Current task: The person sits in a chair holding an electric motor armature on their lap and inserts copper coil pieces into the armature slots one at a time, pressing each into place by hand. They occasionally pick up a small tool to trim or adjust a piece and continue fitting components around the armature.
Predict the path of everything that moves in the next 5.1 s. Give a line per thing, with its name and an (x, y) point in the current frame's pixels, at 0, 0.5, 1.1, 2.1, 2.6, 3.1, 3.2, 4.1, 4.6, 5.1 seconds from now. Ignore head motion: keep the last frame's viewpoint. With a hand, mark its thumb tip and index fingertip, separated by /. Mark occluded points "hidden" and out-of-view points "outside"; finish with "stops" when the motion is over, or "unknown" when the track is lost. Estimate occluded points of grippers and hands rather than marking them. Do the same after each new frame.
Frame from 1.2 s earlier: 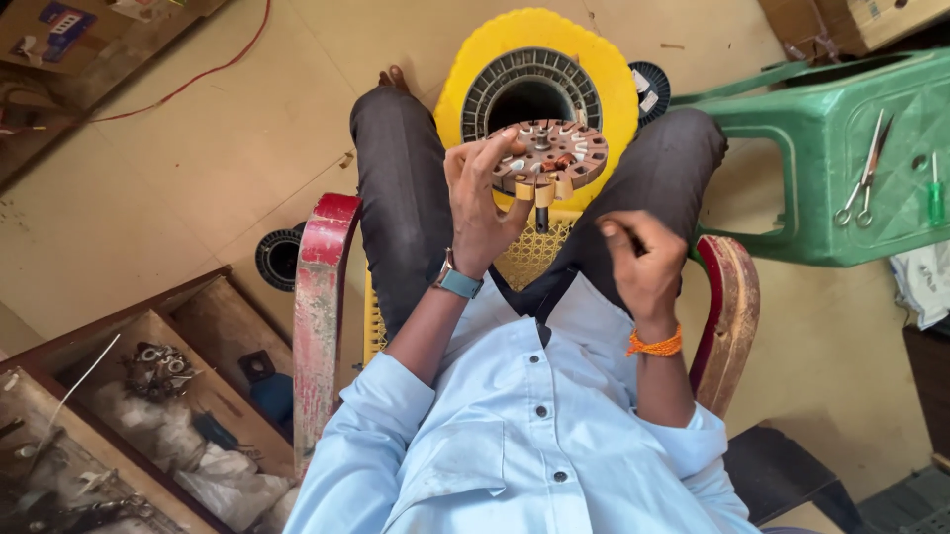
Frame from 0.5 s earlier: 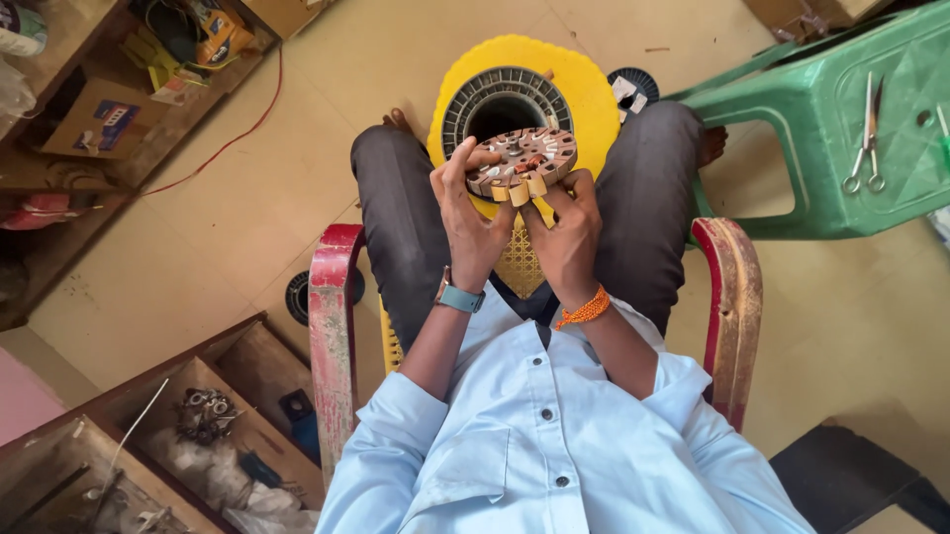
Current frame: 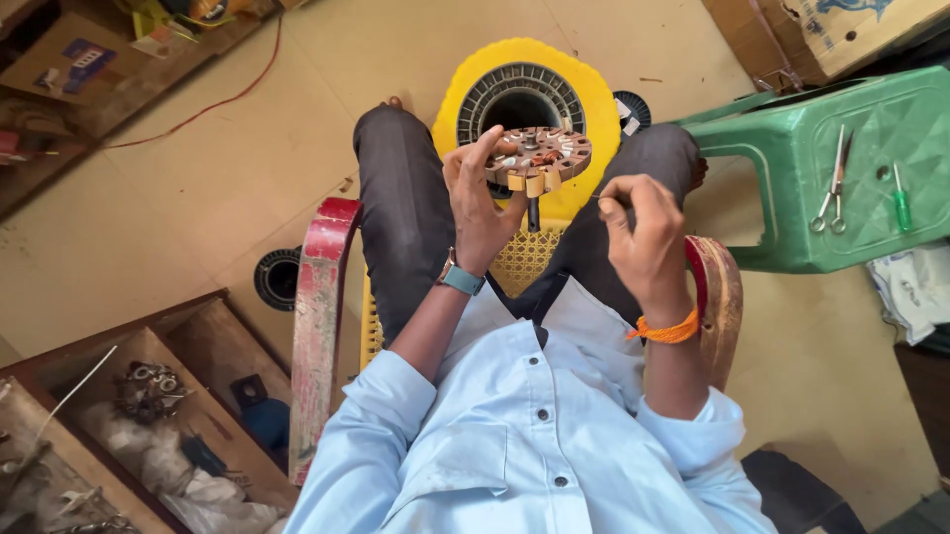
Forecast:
thin copper wire: hidden (554, 163) (540, 118) (526, 190) (570, 220) (578, 190) (569, 182) (536, 129) (539, 166) (535, 192)
left hand: (519, 185)/(497, 127) (521, 183)/(494, 139) (489, 139)/(493, 103) (528, 156)/(544, 62) (545, 206)/(535, 116) (540, 191)/(534, 157) (543, 189)/(532, 157) (510, 142)/(500, 81) (530, 158)/(538, 68) (530, 156)/(537, 62)
right hand: (602, 195)/(611, 195) (559, 161)/(563, 146) (538, 95)/(544, 82) (531, 215)/(531, 211) (585, 221)/(586, 219) (595, 188)/(597, 182) (584, 182)/(586, 172) (550, 112)/(545, 107) (548, 169)/(555, 163) (672, 173)/(676, 172)

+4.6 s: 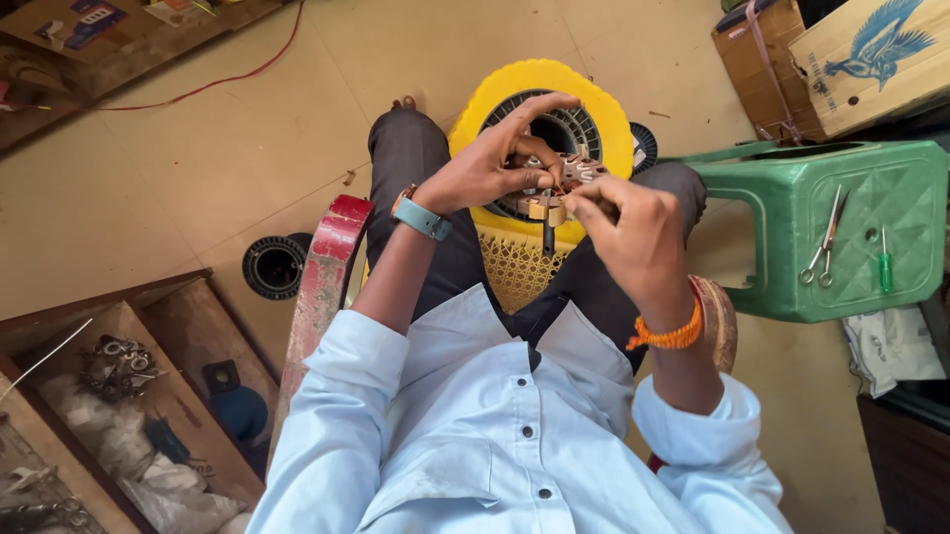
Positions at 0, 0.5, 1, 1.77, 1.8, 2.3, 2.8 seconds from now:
thin copper wire: (561, 193) (554, 217) (547, 239) (642, 226) (641, 223) hidden hidden
left hand: (552, 183)/(572, 97) (551, 181)/(571, 91) (552, 185)/(574, 98) (588, 238)/(587, 163) (592, 239)/(588, 163) (543, 221)/(567, 187) (530, 225)/(553, 189)
right hand: (571, 197)/(578, 192) (687, 215)/(690, 215) (532, 305)/(527, 298) (691, 235)/(678, 239) (694, 231)/(681, 235) (619, 301)/(611, 298) (618, 294)/(609, 290)

